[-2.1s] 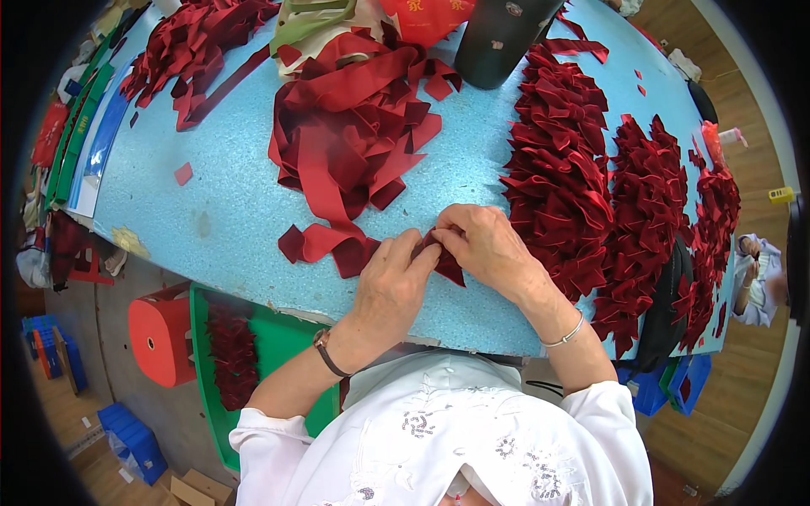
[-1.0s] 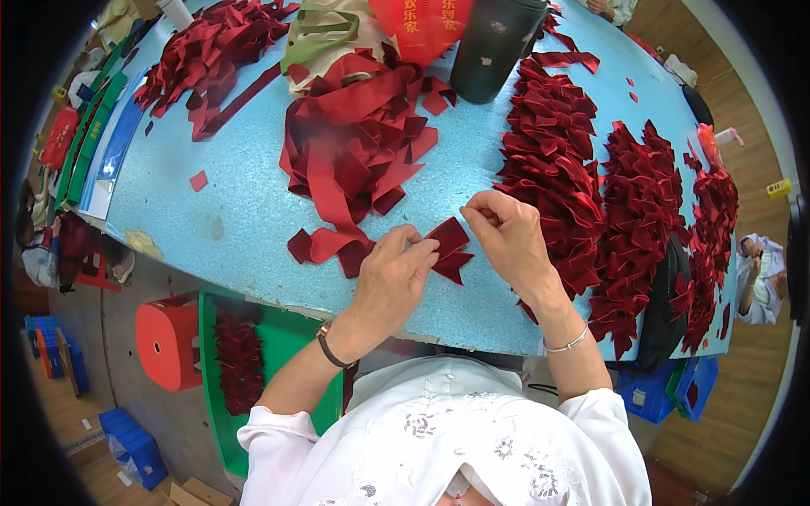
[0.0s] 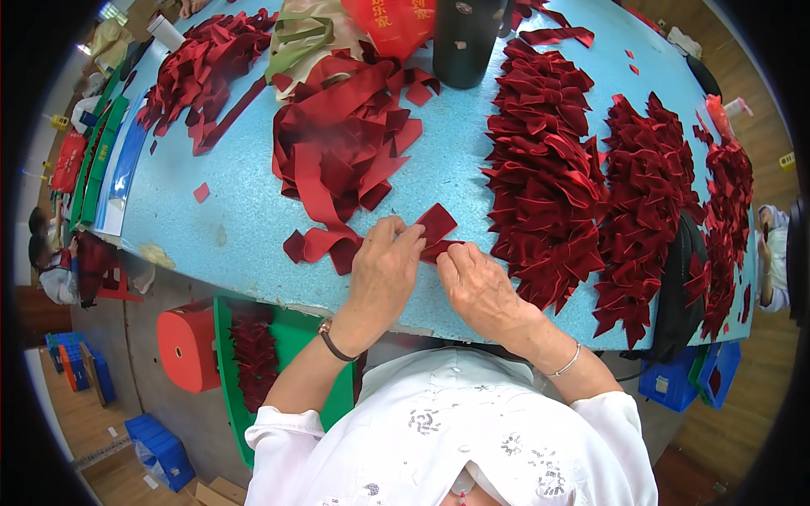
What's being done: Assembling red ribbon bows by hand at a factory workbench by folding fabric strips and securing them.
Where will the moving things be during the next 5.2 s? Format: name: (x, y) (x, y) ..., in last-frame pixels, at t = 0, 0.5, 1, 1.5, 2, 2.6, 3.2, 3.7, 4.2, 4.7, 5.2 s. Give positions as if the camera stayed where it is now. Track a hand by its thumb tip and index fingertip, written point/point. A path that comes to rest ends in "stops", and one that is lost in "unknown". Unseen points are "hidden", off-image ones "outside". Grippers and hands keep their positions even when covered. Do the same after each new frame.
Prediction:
dark red ribbon bow: (427, 243) (429, 244) (431, 243) (431, 245) (429, 235) (418, 245) (394, 256) stops
left hand: (419, 245)/(418, 228) (424, 243)/(418, 235) (426, 245)/(417, 241) (426, 246)/(417, 241) (420, 245)/(413, 238) (413, 249)/(411, 238) (324, 250)/(323, 240) (393, 285)/(395, 266) (379, 316)/(384, 300) (358, 246)/(354, 233) (380, 244)/(380, 239)
right hand: (458, 279)/(450, 267) (478, 286)/(477, 279) (463, 276)/(456, 265) (455, 283)/(453, 280) (428, 281)/(433, 279) (479, 272)/(483, 271) (406, 241)/(405, 236) (403, 246)/(402, 240) stops

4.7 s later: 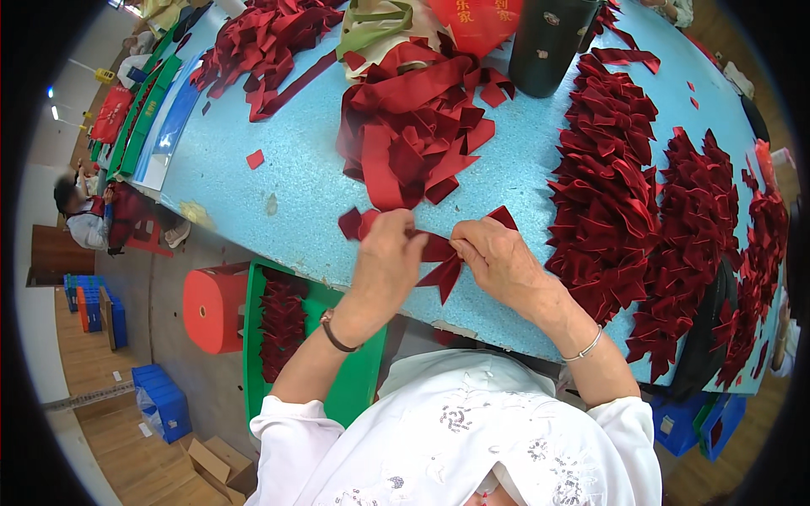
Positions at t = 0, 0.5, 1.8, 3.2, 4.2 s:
left hand: (415, 237)/(414, 223) (438, 238)/(439, 233) (414, 251)/(411, 245) (413, 242)/(407, 244) (428, 259)/(424, 260)

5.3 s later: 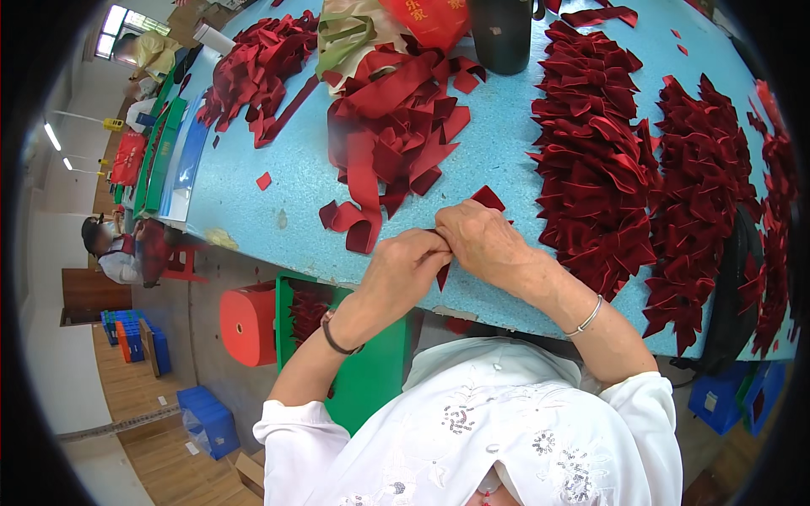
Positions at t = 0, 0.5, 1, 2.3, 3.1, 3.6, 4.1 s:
dark red ribbon bow: (445, 245) (445, 241) (477, 226) (467, 233) (454, 247) (449, 250) (444, 257)
left hand: (442, 258)/(443, 256) (427, 287)/(425, 285) (462, 240)/(465, 227) (422, 233)/(416, 207) (433, 256)/(433, 244) (416, 276)/(415, 262) (429, 257)/(429, 240)
right hand: (446, 231)/(452, 232) (453, 224)/(454, 221) (505, 209)/(509, 206) (512, 260)/(513, 255) (517, 252)/(508, 240) (508, 249)/(500, 238) (490, 231)/(485, 218)

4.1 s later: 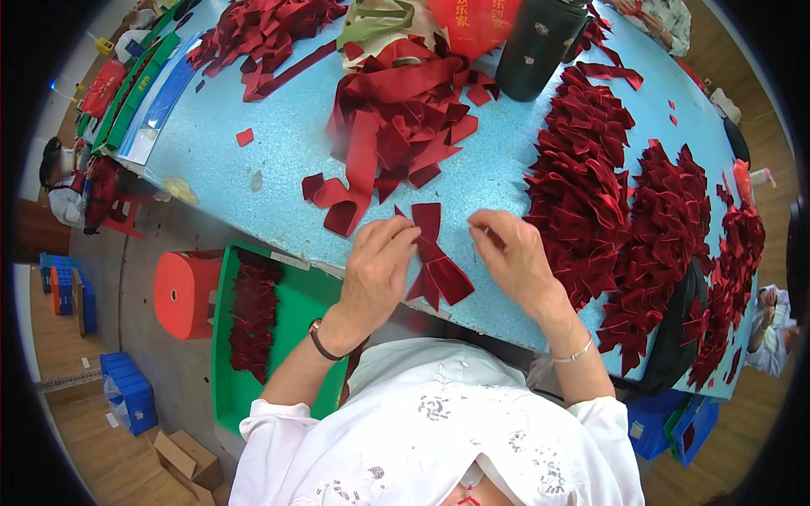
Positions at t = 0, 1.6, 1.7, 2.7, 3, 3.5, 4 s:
left hand: (412, 250)/(417, 232) (437, 288)/(435, 247) (436, 286)/(436, 247) (430, 313)/(432, 294) (422, 314)/(425, 296) (403, 307)/(405, 293) (408, 310)/(415, 300)
right hand: (476, 236)/(473, 222) (449, 214)/(454, 211) (452, 212)/(456, 210) (453, 301)/(453, 289) (461, 307)/(457, 297) (463, 299)/(455, 289) (452, 292)/(438, 272)

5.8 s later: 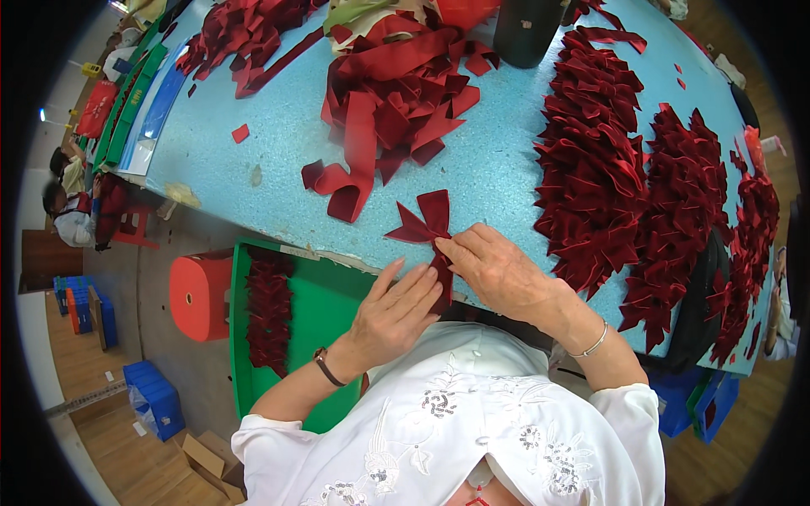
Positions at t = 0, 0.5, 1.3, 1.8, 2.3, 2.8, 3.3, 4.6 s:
dark red ribbon bow: (439, 242) (444, 243) (442, 243) (444, 249) (459, 264) (458, 268) (464, 281) (441, 289)
left hand: (430, 314)/(434, 290) (399, 250)/(399, 234) (417, 220)/(421, 205) (431, 269)/(427, 243) (447, 278)/(437, 242) (457, 279)/(436, 236) (454, 298)/(462, 299) (426, 307)/(438, 300)
right hand: (458, 266)/(443, 241) (493, 256)/(487, 235) (492, 286)/(493, 279) (460, 258)/(461, 229) (476, 273)/(486, 239) (487, 272)/(494, 241) (505, 269)/(502, 254) (473, 310)/(473, 302)

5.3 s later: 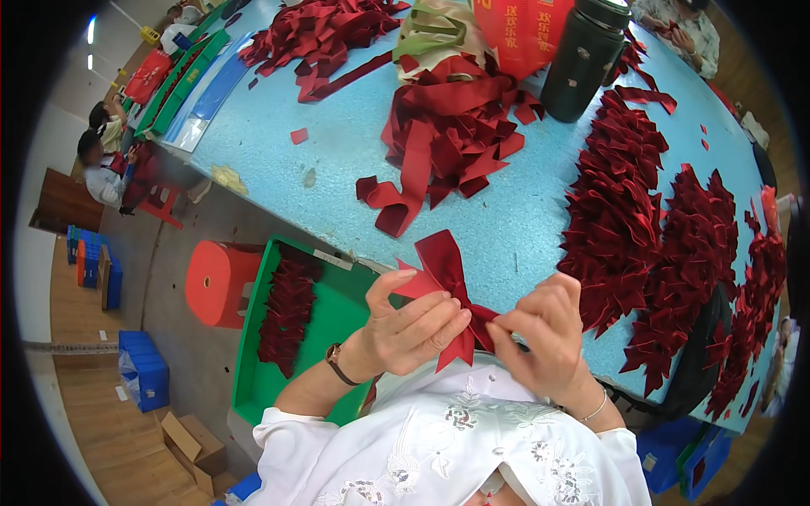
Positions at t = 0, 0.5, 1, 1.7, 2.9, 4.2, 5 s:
dark red ribbon bow: (461, 307) (460, 321) (446, 330) (283, 361) (273, 376) (281, 363) (284, 365)
left hand: (450, 319)/(465, 314) (452, 346)/(461, 345) (439, 346)/(452, 348) (282, 361)/(280, 361) (271, 379)/(271, 381) (281, 364)/(280, 369) (284, 373)/(276, 374)
right hand: (498, 323)/(504, 319) (448, 290)/(449, 265) (441, 260)/(448, 280) (462, 261)/(470, 284) (446, 289)/(460, 306) (450, 297)/(465, 312) (448, 298)/(464, 312)

